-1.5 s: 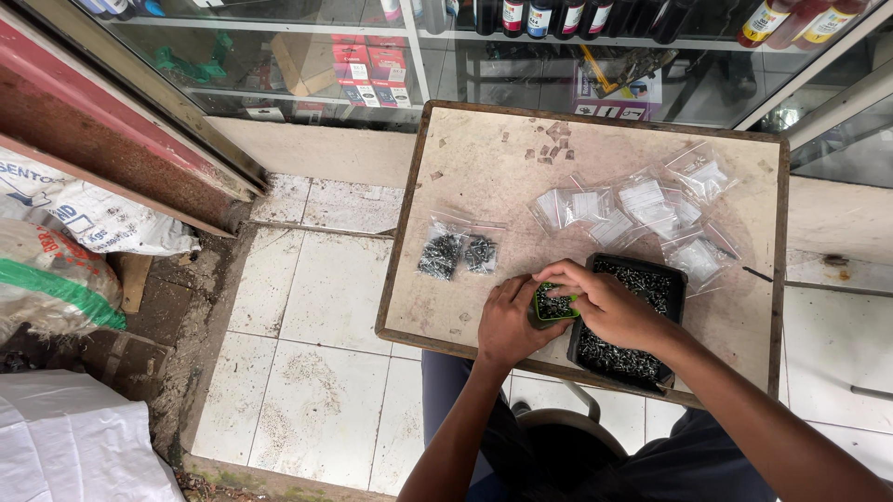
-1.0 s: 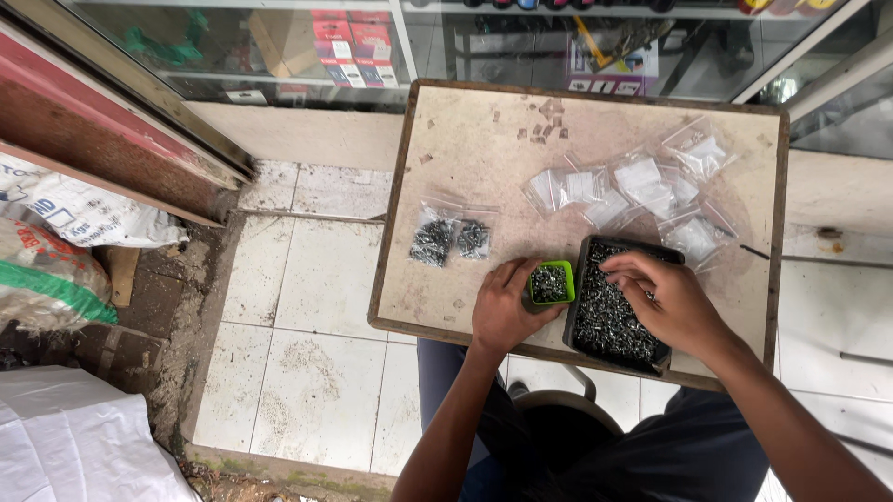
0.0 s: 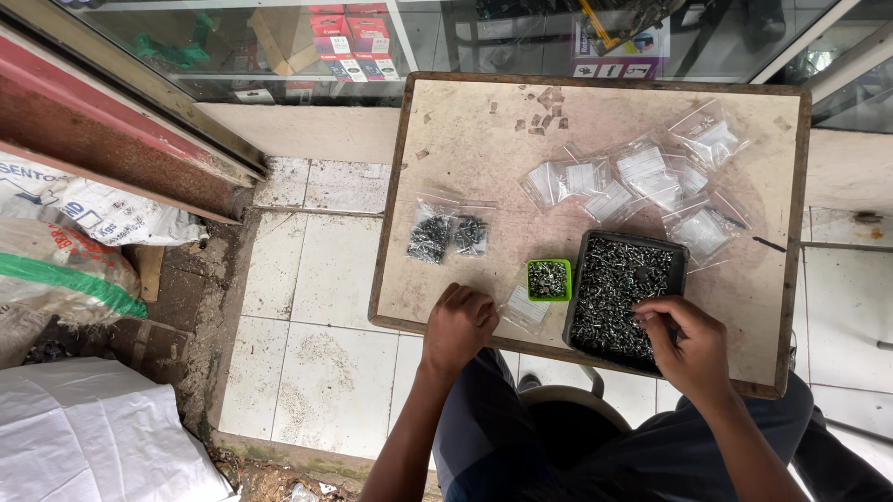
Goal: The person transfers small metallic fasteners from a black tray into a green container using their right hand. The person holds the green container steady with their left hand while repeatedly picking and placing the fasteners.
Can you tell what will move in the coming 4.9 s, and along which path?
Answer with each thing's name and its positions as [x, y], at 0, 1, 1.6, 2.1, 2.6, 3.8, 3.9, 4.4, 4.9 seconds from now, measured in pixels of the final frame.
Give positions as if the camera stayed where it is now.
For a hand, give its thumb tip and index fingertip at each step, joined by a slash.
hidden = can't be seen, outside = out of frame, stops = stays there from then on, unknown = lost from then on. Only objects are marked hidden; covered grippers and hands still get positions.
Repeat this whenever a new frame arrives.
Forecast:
left hand: [484, 308]/[487, 312] [552, 295]/[547, 256] stops
right hand: [648, 311]/[635, 310] [614, 318]/[605, 291] [623, 296]/[615, 286] [587, 334]/[582, 321] [612, 316]/[607, 300] [565, 266]/[555, 266] [560, 260]/[552, 261] [559, 261]/[545, 261] [569, 253]/[548, 255]

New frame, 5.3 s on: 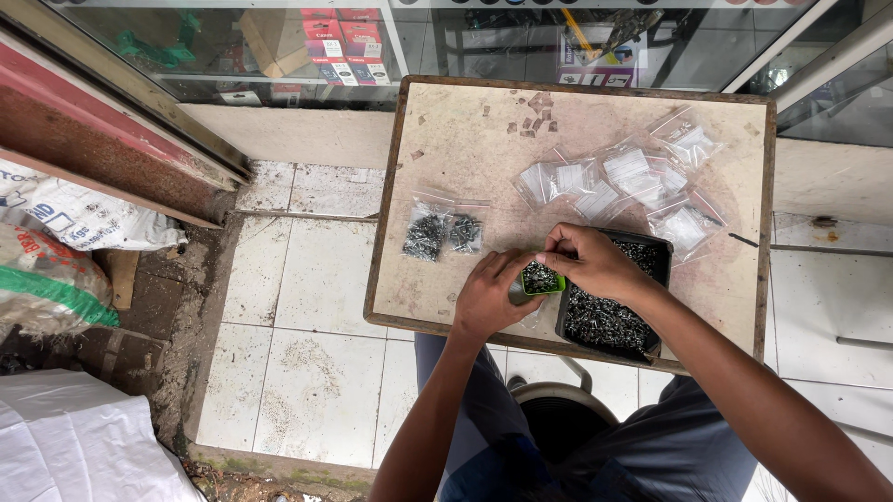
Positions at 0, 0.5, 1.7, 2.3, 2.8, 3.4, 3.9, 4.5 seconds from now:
right hand: [541, 256]/[543, 254] [541, 262]/[538, 261] [550, 260]/[531, 231] [555, 254]/[539, 225] [547, 264]/[543, 249] [562, 257]/[553, 236] [554, 259]/[546, 235] [559, 264]/[545, 227]

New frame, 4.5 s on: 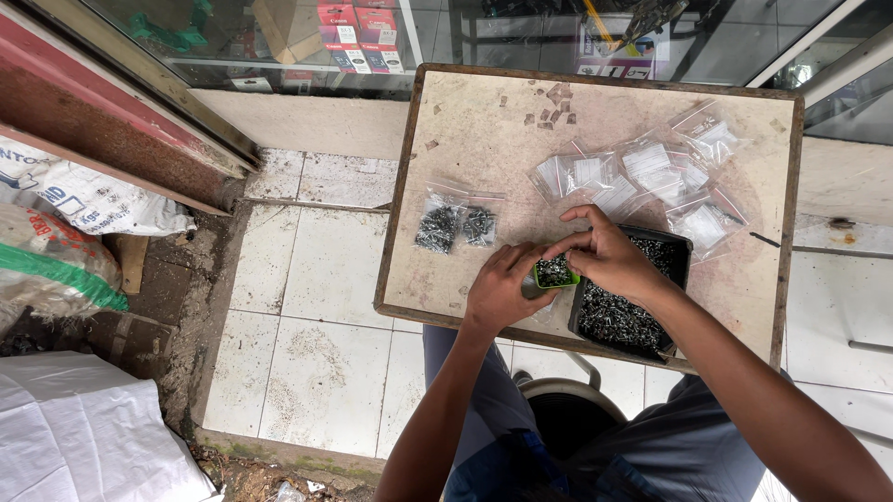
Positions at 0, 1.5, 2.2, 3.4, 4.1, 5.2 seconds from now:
small green container: [554, 271] [552, 271] [555, 277] [516, 239] [509, 231] [524, 232]
black tray of fasteners: [631, 290] [631, 290] [631, 290] [631, 290] [647, 302] [646, 298]
left hand: [558, 285]/[551, 248] [559, 286]/[550, 248] [562, 294]/[557, 253] [523, 254]/[506, 223] [581, 230]/[582, 227] [547, 276]/[540, 249]
right hand: [574, 260]/[562, 221] [551, 244]/[557, 237] [569, 260]/[562, 256] [643, 301]/[628, 297] [654, 312]/[644, 307] [623, 336]/[613, 310]

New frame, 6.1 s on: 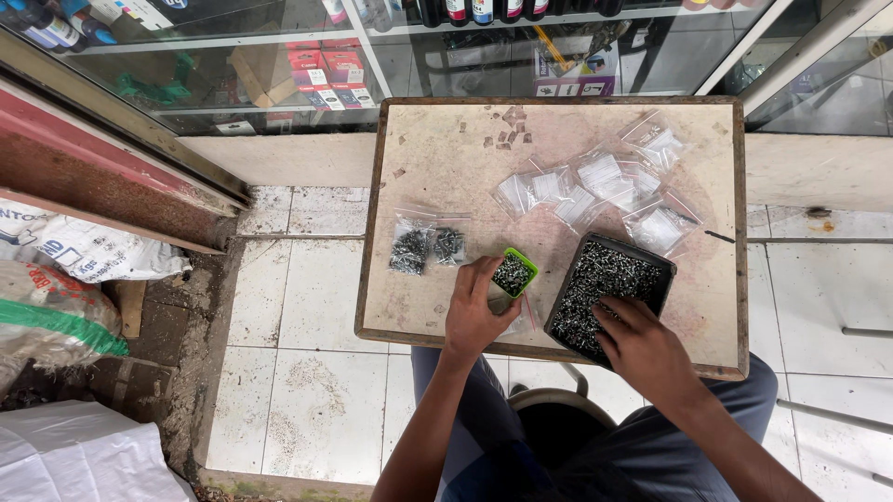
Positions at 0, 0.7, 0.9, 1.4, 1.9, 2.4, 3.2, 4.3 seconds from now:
left hand: [516, 294]/[503, 256] [517, 299]/[516, 264] [517, 306]/[522, 266] [518, 306]/[525, 269] [519, 304]/[523, 269] [521, 303]/[515, 273] [518, 304]/[516, 270] [518, 302]/[514, 264]
right hand: [600, 335]/[592, 311] [622, 296]/[614, 288] [639, 284]/[617, 273] [609, 303]/[589, 284] [557, 283]/[537, 276] [539, 270]/[514, 268] [534, 264]/[505, 249] [523, 266]/[503, 243]

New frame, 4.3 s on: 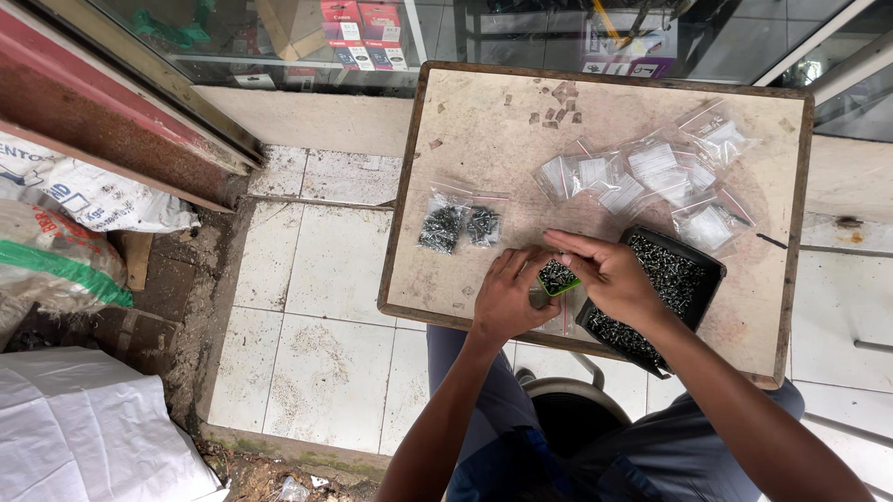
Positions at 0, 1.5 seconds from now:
right hand: [566, 258]/[548, 232] [584, 268]/[565, 231]

